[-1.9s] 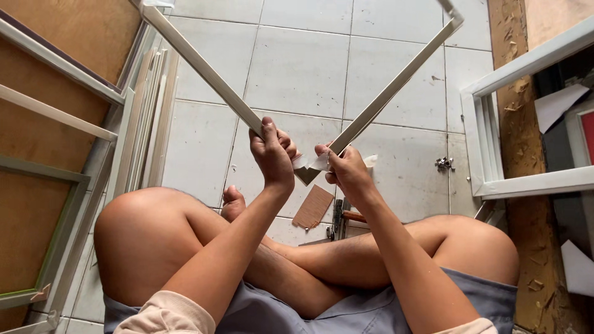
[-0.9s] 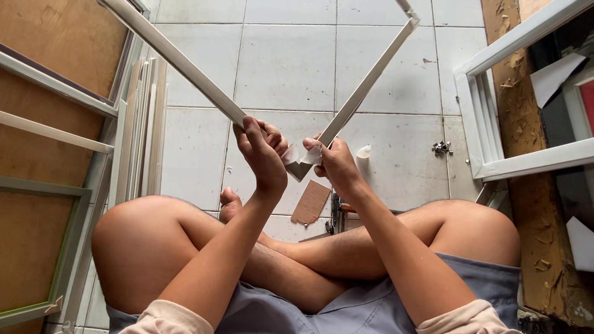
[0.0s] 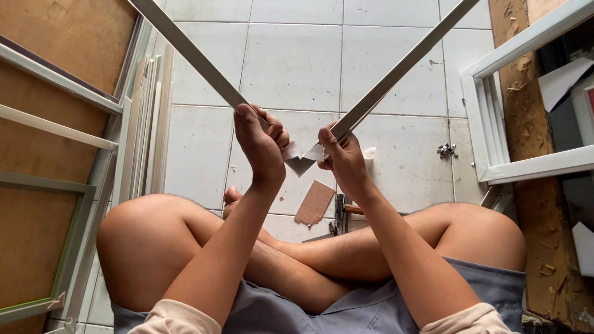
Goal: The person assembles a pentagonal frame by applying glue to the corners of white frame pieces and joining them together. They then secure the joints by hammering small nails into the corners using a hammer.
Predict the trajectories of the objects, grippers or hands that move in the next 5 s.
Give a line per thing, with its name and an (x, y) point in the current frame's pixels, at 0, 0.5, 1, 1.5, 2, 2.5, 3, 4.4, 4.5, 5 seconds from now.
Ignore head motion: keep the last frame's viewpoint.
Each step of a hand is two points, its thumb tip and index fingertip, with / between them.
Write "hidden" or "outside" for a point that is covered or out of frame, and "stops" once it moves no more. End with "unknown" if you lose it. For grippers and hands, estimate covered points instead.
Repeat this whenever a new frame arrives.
white picture frame: (301, 42) (343, 38) (231, 38) (214, 74) (225, 83) (222, 85) stops
small white glue bottle: (368, 156) (368, 156) (368, 156) (364, 149) (322, 175) (316, 176) (316, 176) (352, 141) (371, 130) (376, 142)
left hand: (238, 104)/(258, 112) (270, 93)/(253, 82) (190, 100)/(218, 110) (195, 132)/(219, 134) (202, 137)/(225, 138) stops
right hand: (324, 129)/(323, 138) (336, 118)/(337, 126) (366, 120)/(366, 108) (357, 150)/(358, 148) (316, 179)/(318, 174) (310, 181)/(312, 174) (312, 181)/(313, 175) (339, 143)/(345, 139) (364, 130)/(366, 125) (386, 147)/(398, 126)

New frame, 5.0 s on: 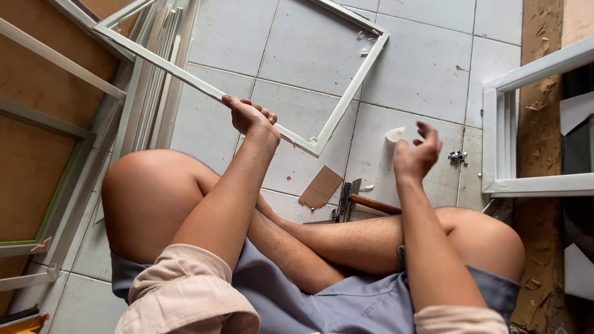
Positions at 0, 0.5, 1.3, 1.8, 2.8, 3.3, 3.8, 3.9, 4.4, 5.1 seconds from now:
white picture frame: (251, 51) (249, 48) (272, 37) (286, 38) outside outside (302, 36) (305, 37) (335, 22) (358, 32)
left hand: (225, 98)/(247, 103) (225, 98)/(248, 104) (227, 105)/(249, 108) (230, 95)/(255, 101) (222, 71)/(250, 86) (285, 46)/(235, 15) (243, 86)/(230, 87) (255, 88)/(242, 86) (330, 115)/(306, 88) (306, 98)/(311, 98)
right hand: (403, 144)/(419, 124) (336, 159)/(332, 167) (360, 129)/(341, 139) (346, 123)/(342, 141) (313, 145)/(324, 114) (371, 104)/(360, 113) (371, 108)/(362, 117) (381, 107)/(371, 114) (351, 102)/(341, 102) (414, 91)/(406, 84)

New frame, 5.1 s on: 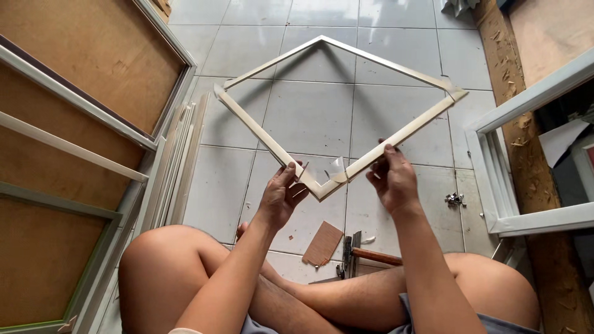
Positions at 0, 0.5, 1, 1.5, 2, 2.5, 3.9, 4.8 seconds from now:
white picture frame: (329, 107) (300, 101) (299, 105) (318, 115) (349, 115) (330, 105) (311, 109) (306, 104)
left hand: (294, 164)/(299, 163) (294, 160)/(297, 158) (257, 145)/(264, 139) (290, 162)/(287, 154) (235, 181)/(266, 167) (288, 164)/(285, 161) (300, 177)/(298, 179) (305, 173)/(304, 173)
right hand: (387, 146)/(380, 141) (344, 175)/(336, 172) (335, 183)/(331, 181) (366, 164)/(363, 158) (387, 144)/(375, 144) (357, 152)/(358, 156) (327, 179)/(325, 179) (330, 178)/(330, 173)

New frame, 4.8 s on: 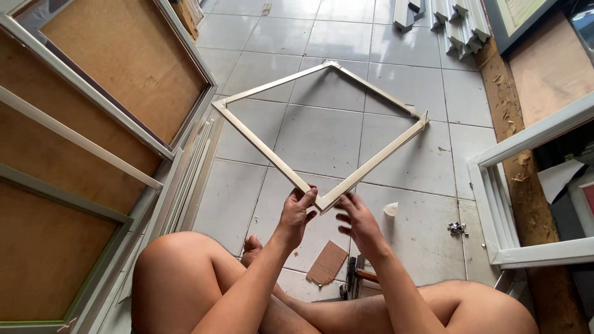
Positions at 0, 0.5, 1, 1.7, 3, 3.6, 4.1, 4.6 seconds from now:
white picture frame: (323, 125) (327, 135) (296, 131) (338, 135) (334, 145) (345, 129) (333, 127) (338, 122)
left hand: (318, 189)/(316, 189) (276, 176)/(280, 178) (295, 179)/(278, 180) (300, 185)/(302, 193) (343, 199)/(331, 174) (302, 175)/(304, 173) (299, 171)/(300, 169) (342, 202)/(320, 187)
right hand: (341, 195)/(340, 191) (354, 199)/(364, 187) (341, 209)/(340, 198) (374, 179)/(382, 176) (345, 179)/(335, 175) (336, 192)/(355, 184) (336, 198)/(340, 188) (339, 193)/(343, 179)

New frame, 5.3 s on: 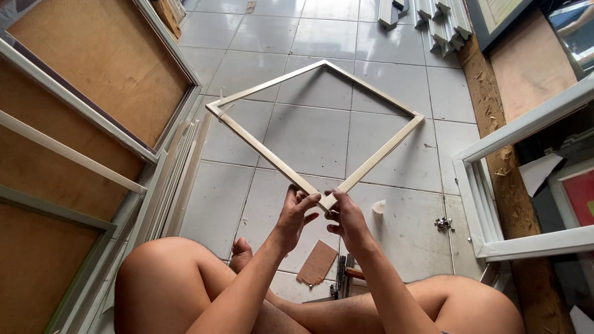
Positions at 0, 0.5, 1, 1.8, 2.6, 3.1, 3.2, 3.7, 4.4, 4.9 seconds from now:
white picture frame: (318, 125) (306, 128) (338, 132) (308, 124) (305, 130) (306, 132) (309, 131) (293, 123) (342, 136) (297, 54)
left hand: (322, 194)/(310, 188) (269, 168)/(258, 162) (310, 201)/(321, 198) (301, 185)/(300, 183) (316, 197)/(309, 191) (310, 195)/(310, 191) (301, 187)/(297, 182) (296, 176)/(287, 172) (235, 163)/(243, 149) (307, 114)/(305, 68)
right hand: (332, 190)/(325, 193) (350, 197)/(354, 187) (356, 177)/(349, 177) (315, 218)/(317, 206) (337, 192)/(329, 199) (330, 199)/(332, 199) (331, 198)/(334, 196) (320, 207)/(325, 187) (442, 155)/(430, 159) (334, 171)/(323, 152)

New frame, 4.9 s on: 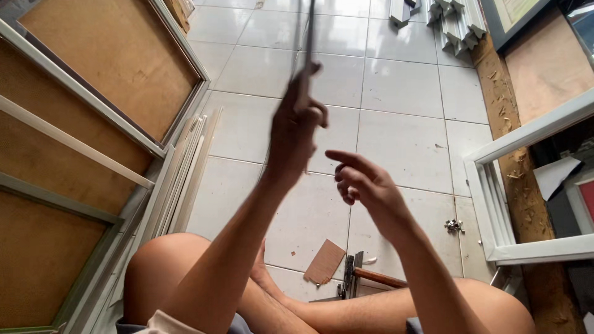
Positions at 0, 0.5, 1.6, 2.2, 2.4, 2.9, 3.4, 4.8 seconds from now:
white picture frame: (306, 51) (363, 78) (325, 123) (325, 125) (329, 131) stops
small brown board piece: (325, 262) (325, 262) (321, 226) (324, 218) stops
left hand: (319, 112)/(318, 65) (365, 170)/(352, 139) (311, 180)/(311, 187) (315, 200)/(307, 192) (320, 203)/(320, 190) outside outside (420, 254)/(408, 239)
right hand: (343, 171)/(332, 151) (333, 191)/(334, 191) (324, 233)/(332, 210) (332, 216)/(342, 206) (350, 221)/(351, 212) outside outside (447, 212)/(446, 213)

